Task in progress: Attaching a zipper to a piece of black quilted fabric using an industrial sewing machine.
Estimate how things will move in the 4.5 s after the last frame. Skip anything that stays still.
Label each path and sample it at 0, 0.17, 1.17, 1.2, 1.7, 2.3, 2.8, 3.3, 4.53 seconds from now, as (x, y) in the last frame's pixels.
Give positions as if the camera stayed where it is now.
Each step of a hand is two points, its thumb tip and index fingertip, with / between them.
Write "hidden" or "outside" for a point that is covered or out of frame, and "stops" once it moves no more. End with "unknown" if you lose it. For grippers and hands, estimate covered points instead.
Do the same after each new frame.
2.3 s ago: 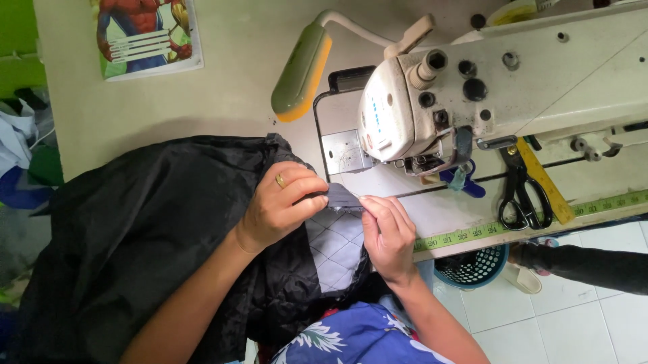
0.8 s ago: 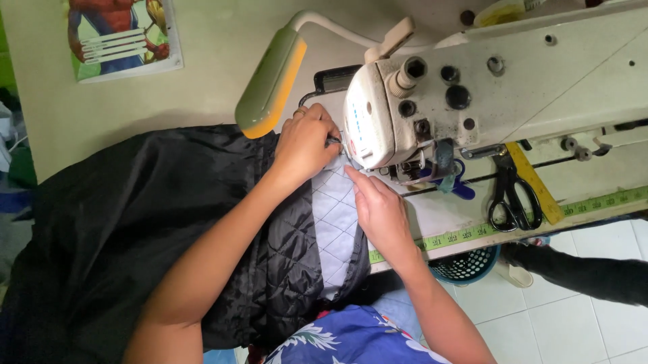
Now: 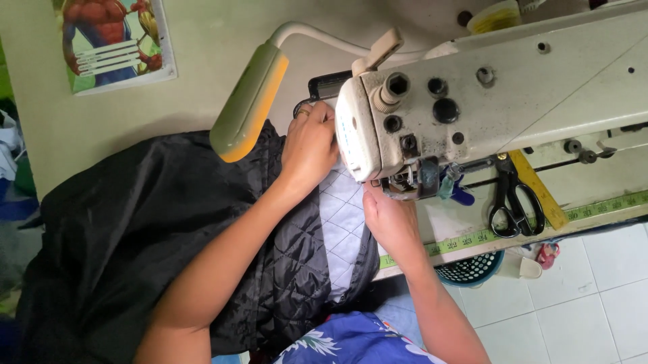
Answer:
black quilted garment with zipper: (197, 243) (202, 240) (196, 248) (195, 248) (196, 250) (192, 251) (193, 254) (195, 256) (189, 246)
left hand: (339, 140)/(334, 141) (338, 140)/(334, 142) (338, 185)/(343, 178) (337, 185)/(343, 177) (339, 183)/(344, 174) (335, 175)/(356, 174) (335, 175)/(356, 174) (342, 184)/(350, 178) (331, 170)/(352, 176)
right hand: (369, 195)/(364, 193) (371, 195)/(366, 195) (370, 195)/(362, 185) (370, 195)/(361, 185) (370, 193)/(366, 198) (619, 143)/(617, 132) (595, 155)/(612, 137) (377, 202)/(369, 198) (535, 171)/(526, 167)

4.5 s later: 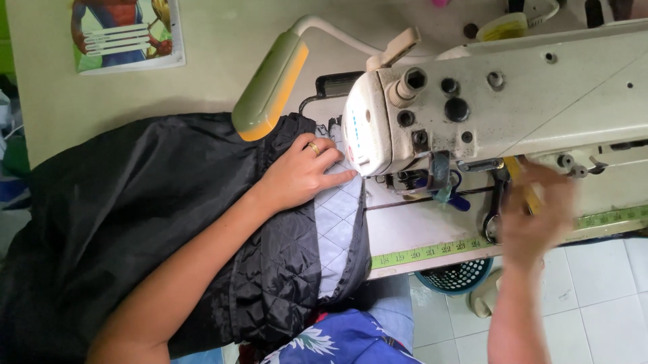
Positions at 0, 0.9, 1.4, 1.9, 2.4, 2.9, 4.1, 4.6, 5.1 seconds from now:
black quilted garment with zipper: (187, 231) (182, 226) (176, 231) (167, 250) (162, 276) (158, 281) (143, 290) (133, 304) (114, 306)
blue thread snips: (448, 194) (448, 194) (448, 194) (448, 194) (433, 189) (335, 202) (433, 208) stops
left hand: (334, 165)/(354, 172) (329, 160)/(350, 170) (332, 178)/(340, 176) (316, 212)/(328, 207) (317, 188)/(321, 173) (307, 190)/(301, 192) (277, 233)/(252, 204) (245, 240)/(233, 214) (255, 192)/(262, 186)
right hand: (531, 177)/(523, 173) (556, 169)/(557, 159) unknown

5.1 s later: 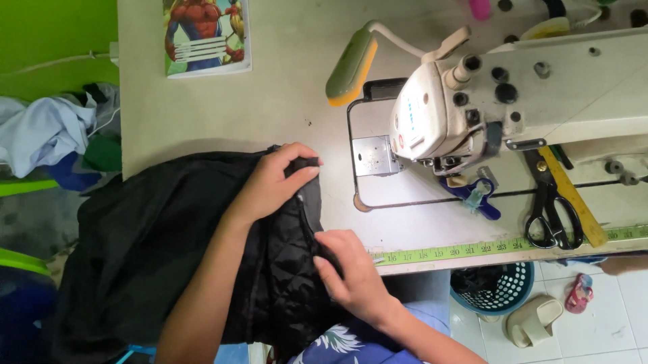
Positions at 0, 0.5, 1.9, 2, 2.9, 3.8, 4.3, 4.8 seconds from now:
black quilted garment with zipper: (197, 253) (203, 252) (214, 247) stops
blue thread snips: (476, 199) (476, 199) (393, 212) (361, 207) (337, 220) (367, 199) (362, 193) (445, 201)
left hand: (314, 170)/(320, 165) (291, 170)/(294, 167) (318, 186)/(323, 177) (318, 188)/(324, 179) (352, 158)/(345, 162) (345, 158)/(344, 163) (346, 158)/(343, 165) (380, 205)/(376, 209)
right hand: (322, 257)/(318, 235) (325, 186)/(319, 189) (381, 213)/(391, 188) (354, 213)/(360, 184) (333, 224)/(337, 202) (357, 200)/(367, 181) (353, 196)/(362, 179) (419, 214)/(440, 188)

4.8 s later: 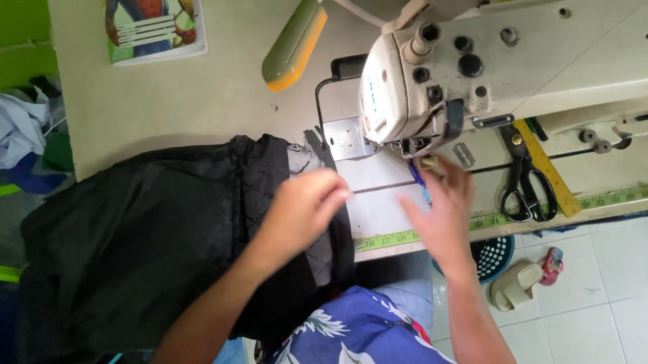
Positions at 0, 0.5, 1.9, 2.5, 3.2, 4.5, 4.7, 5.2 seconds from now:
black quilted garment with zipper: (182, 248) (182, 248) (182, 248) (186, 252) (179, 254) (152, 266) (152, 272) (144, 276)
blue thread snips: (420, 182) (417, 175) (403, 190) (430, 208) stops
left hand: (350, 192)/(346, 196) (355, 216)/(354, 218) (310, 195)/(311, 200) (307, 164)/(309, 154) (233, 200)/(255, 180) (194, 245)/(200, 245) (201, 244)/(209, 244) (174, 254)/(184, 248)
right hand: (393, 198)/(413, 170) (398, 196)/(417, 176) (389, 200)/(400, 175) (487, 284)/(485, 276) (336, 186)/(332, 183) (255, 217)/(249, 202) (253, 195)/(243, 184) (243, 171)/(235, 174)

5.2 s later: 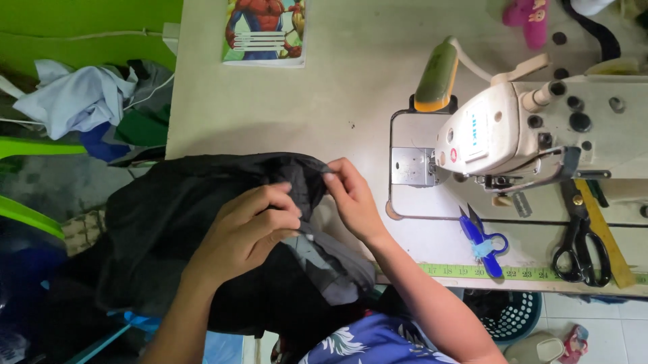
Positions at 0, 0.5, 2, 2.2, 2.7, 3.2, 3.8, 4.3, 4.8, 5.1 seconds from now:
black quilted garment with zipper: (223, 248) (245, 252) (230, 254) (229, 256) (234, 255) (239, 257) (249, 254) (271, 242) (269, 236) (246, 240)
left hand: (295, 227)/(300, 224) (345, 223)/(343, 220) (360, 244)/(354, 235) (357, 233)/(346, 230) (309, 250)/(309, 228) (321, 242)/(310, 218) (340, 229)/(337, 206) (315, 193)/(331, 186) (345, 238)/(326, 247) (392, 273)/(365, 241)
right hand: (331, 173)/(323, 175) (379, 194)/(368, 201) (367, 230)/(361, 227) (365, 234)/(356, 233) (375, 219)/(377, 215) (389, 217)/(390, 212) (402, 207)/(402, 203) (443, 231)/(442, 226) (413, 216)/(413, 211) (388, 216)/(390, 208)

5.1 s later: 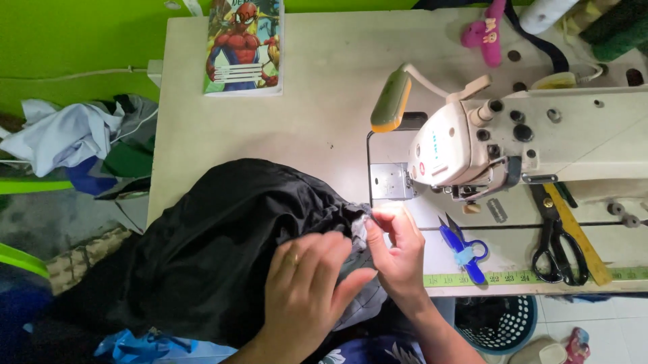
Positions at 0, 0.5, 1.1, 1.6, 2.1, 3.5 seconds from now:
black quilted garment with zipper: (233, 253) (242, 252) (242, 253) (244, 253) (248, 251) (245, 240)
left hand: (371, 275)/(345, 246) (337, 238)/(340, 232) (355, 251)/(357, 255) (357, 246)/(350, 248) (366, 237)/(359, 237) (341, 250)/(354, 258)
right hand: (370, 223)/(371, 216) (367, 236)/(366, 234) (370, 233)/(364, 233) (367, 251)/(363, 236) (377, 243)/(373, 236) (381, 246)/(369, 242)

